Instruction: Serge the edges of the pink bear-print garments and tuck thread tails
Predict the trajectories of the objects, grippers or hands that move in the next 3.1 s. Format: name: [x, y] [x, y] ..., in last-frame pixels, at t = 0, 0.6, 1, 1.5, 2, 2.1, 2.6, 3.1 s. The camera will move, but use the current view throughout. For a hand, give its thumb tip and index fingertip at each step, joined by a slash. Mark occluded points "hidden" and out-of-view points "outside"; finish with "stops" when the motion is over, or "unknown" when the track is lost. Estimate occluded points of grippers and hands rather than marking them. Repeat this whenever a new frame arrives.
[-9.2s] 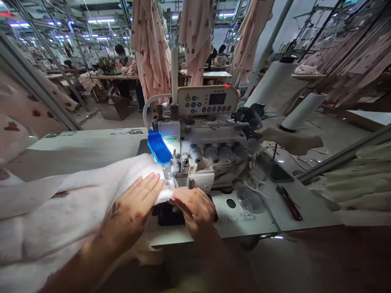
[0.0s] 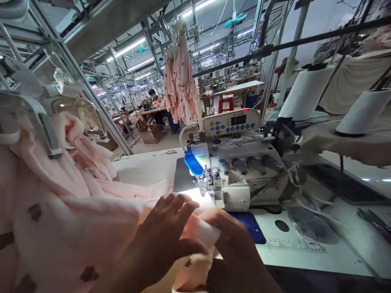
pink bear-print garment: [79, 236] [104, 226] [113, 217] [118, 216] [123, 232] [123, 233] [121, 227] [124, 220]
left hand: [199, 233]/[200, 211] [190, 192]/[189, 201] [190, 197]/[188, 206] [203, 209]/[198, 198] [204, 247]/[208, 239] [204, 255]/[211, 247] [210, 255]/[211, 252] [194, 222]/[203, 210]
right hand: [205, 225]/[199, 231] [207, 202]/[205, 206] [209, 216]/[206, 214] [208, 213]/[210, 202] [206, 248]/[212, 265] [210, 260]/[218, 280] [226, 254]/[216, 252] [220, 221]/[212, 221]

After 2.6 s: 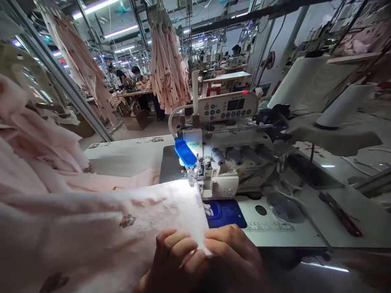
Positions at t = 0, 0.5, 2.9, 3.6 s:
pink bear-print garment: [92, 232] [95, 223] [87, 161] [87, 161]
left hand: [198, 251]/[200, 247] [182, 216]/[192, 203] outside unknown
right hand: [216, 250]/[206, 248] [210, 214]/[202, 215] unknown

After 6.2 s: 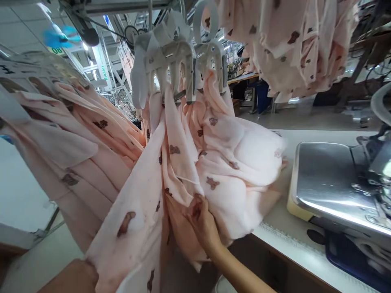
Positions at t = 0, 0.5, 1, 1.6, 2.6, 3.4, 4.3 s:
pink bear-print garment: [144, 216] [198, 194] [211, 172] [209, 178] [220, 172] [229, 179] [237, 184]
right hand: [187, 212]/[189, 200] [289, 196]/[282, 198] outside outside/[378, 249] outside [387, 261]/[375, 261] outside

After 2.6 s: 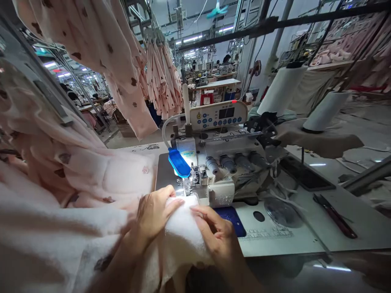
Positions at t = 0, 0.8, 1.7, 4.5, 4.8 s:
pink bear-print garment: [70, 240] [79, 243] [81, 249] [114, 201] [114, 201]
left hand: [176, 196]/[171, 202] [185, 251]/[193, 242] [189, 275]/[197, 272] unknown
right hand: [197, 216]/[188, 211] [188, 236]/[187, 237] [212, 273]/[203, 264] unknown

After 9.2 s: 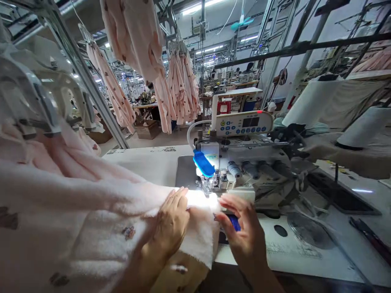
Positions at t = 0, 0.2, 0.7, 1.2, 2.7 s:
pink bear-print garment: [86, 220] [93, 213] [109, 207] [122, 200] [127, 218]
left hand: [181, 209]/[192, 198] [201, 220]/[199, 229] [196, 193]/[192, 202] [195, 179]/[193, 186] [217, 271]/[215, 261]
right hand: [218, 211]/[219, 197] [212, 237]/[204, 225] [212, 214]/[215, 207] [216, 201]/[209, 193] [234, 276]/[224, 273]

